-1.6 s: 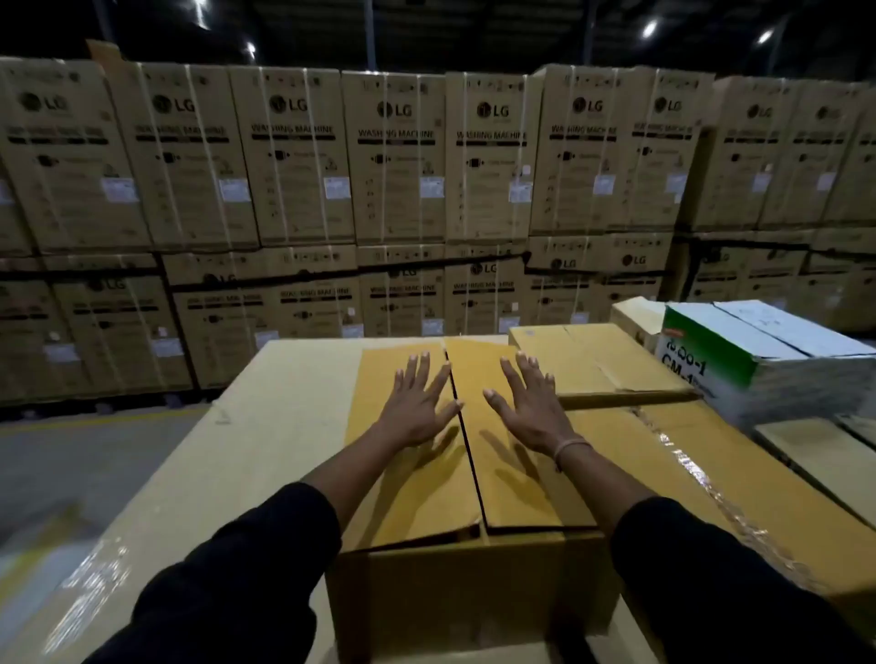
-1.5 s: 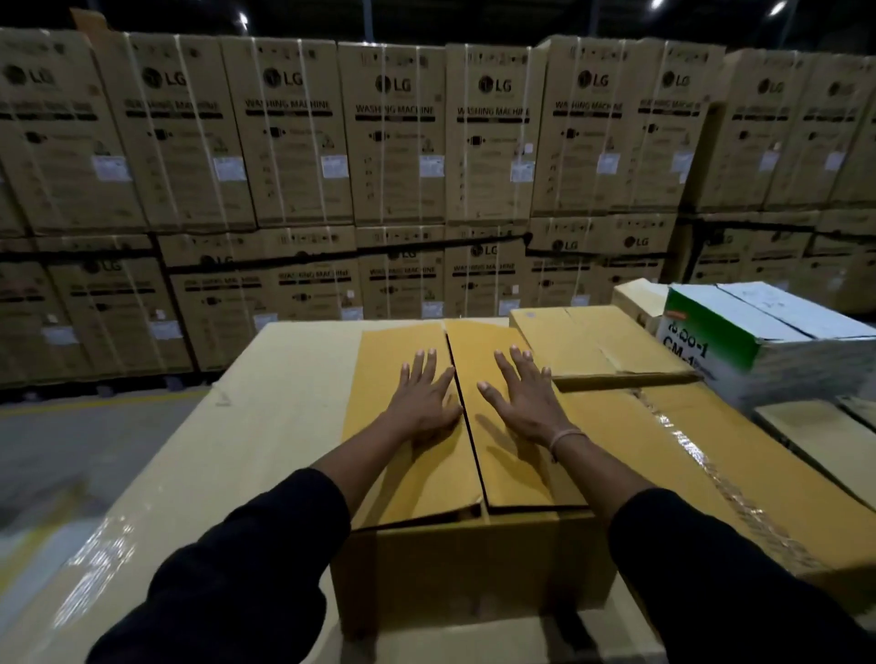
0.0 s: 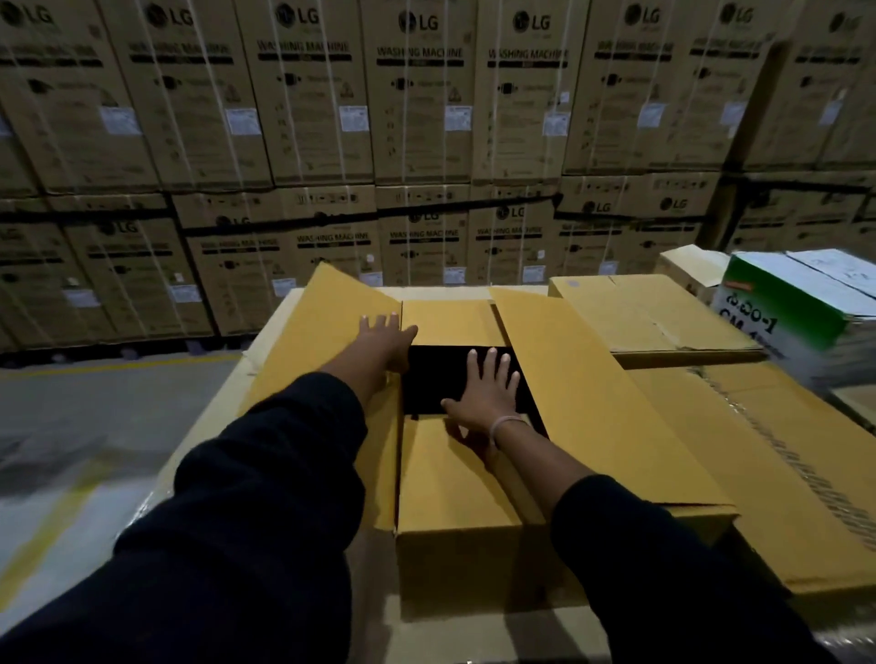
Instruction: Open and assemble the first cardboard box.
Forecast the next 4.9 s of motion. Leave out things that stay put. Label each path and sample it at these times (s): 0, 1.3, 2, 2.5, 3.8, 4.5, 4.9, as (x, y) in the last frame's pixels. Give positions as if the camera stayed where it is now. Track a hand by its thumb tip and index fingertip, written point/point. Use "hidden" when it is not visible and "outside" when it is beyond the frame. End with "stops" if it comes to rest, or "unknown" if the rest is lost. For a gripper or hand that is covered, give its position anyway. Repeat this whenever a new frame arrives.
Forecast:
large yellow-brown cardboard box: (472, 431) (510, 421) (507, 378) (508, 408) (575, 475) (563, 507) (550, 493)
left hand: (407, 361)/(407, 319) (492, 312)/(486, 307) (496, 282)/(486, 256) (498, 295)/(477, 304) (567, 348)/(544, 360) (581, 522)/(545, 520) (575, 555)/(531, 522)
right hand: (444, 401)/(475, 350) (590, 354)/(604, 328) (583, 339)/(588, 309) (587, 341)/(587, 309) (625, 331)/(645, 355) (635, 539)/(643, 521) (642, 579)/(632, 506)

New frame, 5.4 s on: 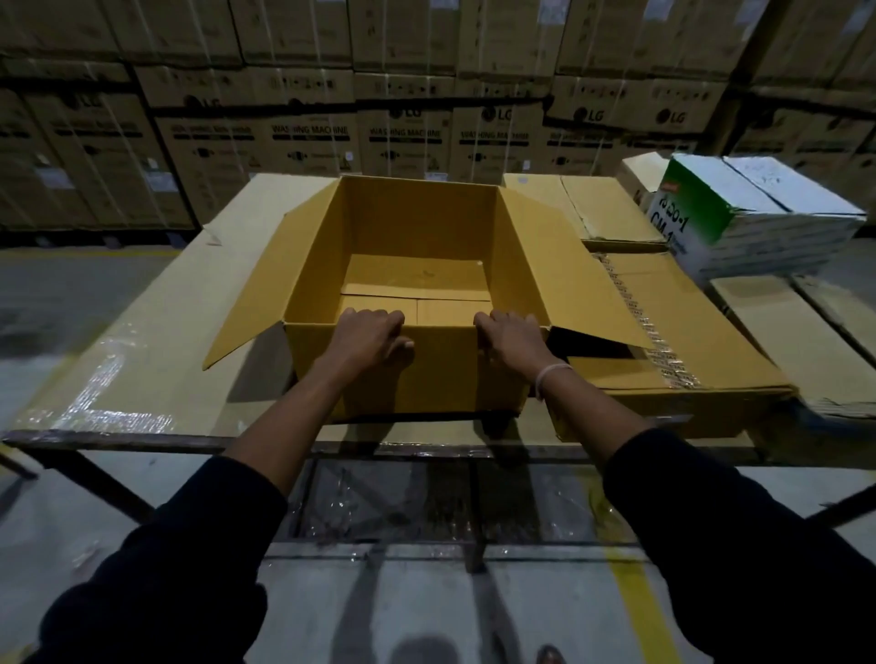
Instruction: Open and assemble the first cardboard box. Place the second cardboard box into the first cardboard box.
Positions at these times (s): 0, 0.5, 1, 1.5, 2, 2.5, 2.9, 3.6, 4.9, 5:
large yellow-brown cardboard box: (415, 298) (399, 308) (349, 321) stops
tan cardboard box with small sticker: (586, 212) (586, 212) (586, 212) (586, 212) (586, 212) (586, 212) (586, 212) (584, 210) (653, 24) (672, 0)
left hand: (411, 338)/(396, 322) (395, 352)/(375, 337) (579, 309)/(572, 284) (678, 295)/(667, 264) (649, 267)/(641, 245) (647, 267)/(631, 251) (644, 254)/(635, 232) (570, 206)/(546, 203) (605, 56)/(576, 19) (619, 40)/outside
right hand: (491, 346)/(479, 324) (468, 361)/(460, 334) (593, 288)/(591, 279) (698, 320)/(712, 300) (685, 310)/(696, 292) (669, 293)/(680, 276) (657, 259)/(675, 240) (620, 213)/(630, 207) (689, 61)/(726, 15) (711, 42)/outside

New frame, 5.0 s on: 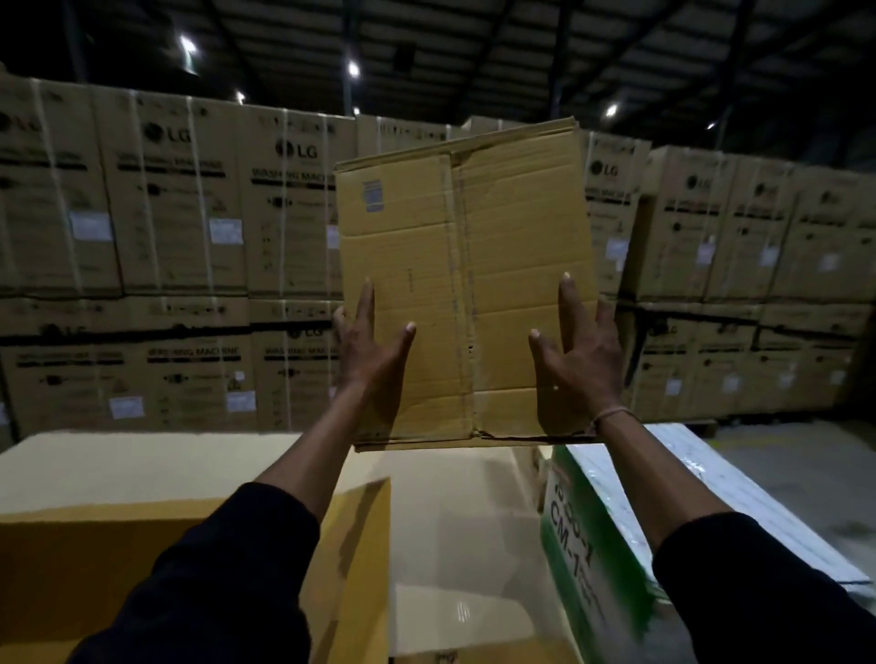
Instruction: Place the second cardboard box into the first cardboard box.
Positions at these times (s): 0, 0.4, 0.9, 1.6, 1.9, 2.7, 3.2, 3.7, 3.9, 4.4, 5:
tan cardboard box with small sticker: (465, 288) (518, 272) (425, 389) outside outside outside outside outside outside outside outside
left hand: (415, 326)/(367, 281) (452, 303)/(398, 248) (336, 402)/(276, 319) outside outside outside outside outside outside outside outside
right hand: (536, 333)/(571, 278) (616, 319)/(669, 248) (560, 446)/(633, 340) outside/(38, 588) outside outside outside outside outside outside outside

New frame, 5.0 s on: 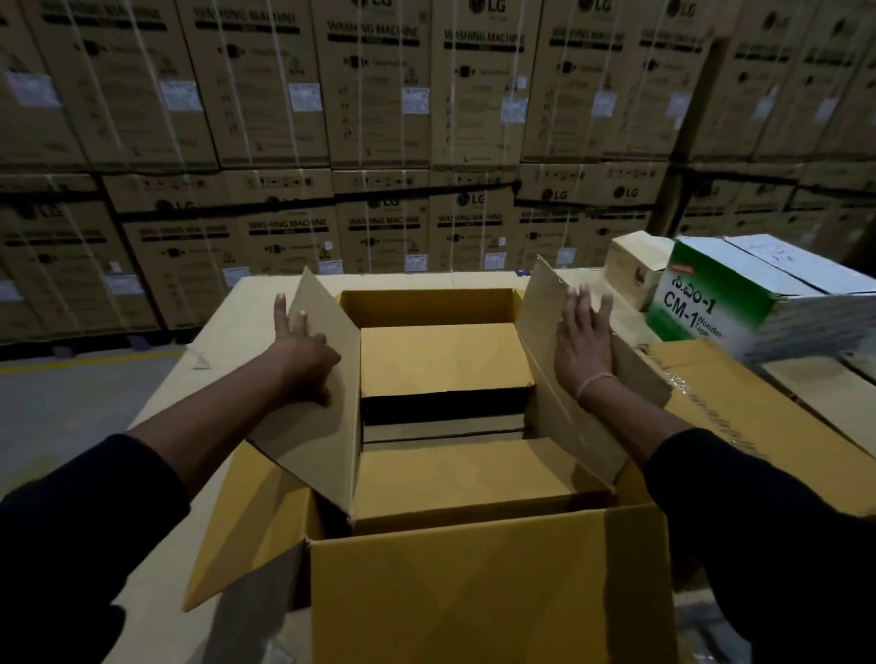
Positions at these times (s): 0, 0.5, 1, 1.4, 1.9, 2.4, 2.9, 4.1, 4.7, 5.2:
tan cardboard box with small sticker: (445, 411) (452, 414) (451, 410) (454, 379) (451, 398) (449, 413) (461, 399) (452, 432) stops
left hand: (322, 403)/(330, 366) (430, 412)/(430, 344) (420, 350)/(425, 335) (410, 274)/(416, 229) (416, 303)/(419, 273) (379, 359)/(390, 324) (361, 358)/(370, 328) (315, 391)/(287, 338) (335, 376)/(318, 335) (386, 378)/(367, 326)
right hand: (563, 345)/(571, 308) (519, 349)/(528, 319) (516, 298)/(525, 290) (520, 306)/(529, 296) (501, 345)/(512, 324) (502, 414)/(514, 423) (537, 334)/(539, 362) (588, 416)/(594, 365) (572, 408)/(584, 356) (551, 386)/(561, 329)

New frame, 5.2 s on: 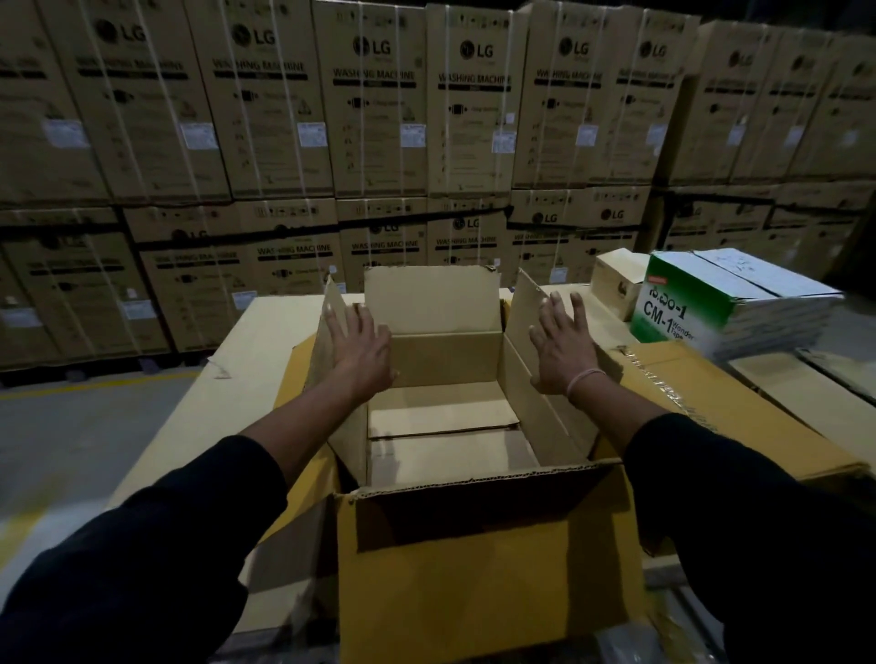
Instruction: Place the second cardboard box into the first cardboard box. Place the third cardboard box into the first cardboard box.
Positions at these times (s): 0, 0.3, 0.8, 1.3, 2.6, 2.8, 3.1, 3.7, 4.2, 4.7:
tan cardboard box with small sticker: (452, 411) (455, 407) (451, 406) (451, 406) (457, 406) (456, 406) (467, 392) stops
left hand: (395, 369)/(378, 326) (361, 365)/(345, 341) (341, 379)/(319, 352) (357, 360)/(344, 318) (370, 363)/(361, 317) (399, 358)/(383, 311) (492, 340)/(468, 297) (740, 387)/(705, 344) (750, 402)/(713, 368) (765, 411)/(729, 378)
right hand: (533, 373)/(541, 325) (565, 379)/(576, 339) (564, 402)/(584, 350) (555, 373)/(565, 322) (549, 374)/(559, 327) (537, 367)/(553, 317) (556, 324)/(588, 288) (747, 383)/(761, 358) (748, 404)/(750, 381) (754, 412)/(748, 395)

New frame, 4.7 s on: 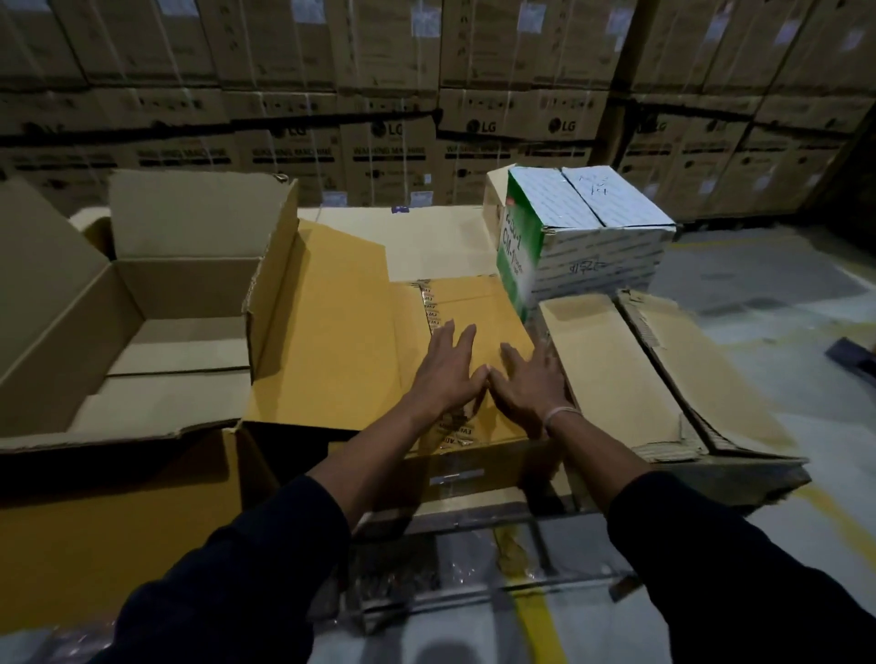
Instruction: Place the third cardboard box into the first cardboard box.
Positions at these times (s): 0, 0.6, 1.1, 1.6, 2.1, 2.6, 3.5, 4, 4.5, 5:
cardboard box with printed tape: (458, 376) (456, 421) (457, 452) (452, 472) (456, 480) (481, 586) outside outside (583, 535) (546, 137)
left hand: (487, 365)/(468, 324) (497, 456)/(467, 404) (443, 501)/(390, 462) (395, 519)/(332, 483) (400, 504)/(326, 462) (432, 631)/(326, 560) outside outside (470, 544)/(351, 369) (451, 74)/outside
right hand: (488, 364)/(506, 343) (497, 428)/(514, 392) (508, 462)/(524, 421) (501, 490)/(528, 435) (496, 466)/(524, 420) (531, 582)/(562, 501) outside outside (709, 578)/(813, 454) (634, 112)/(745, 37)

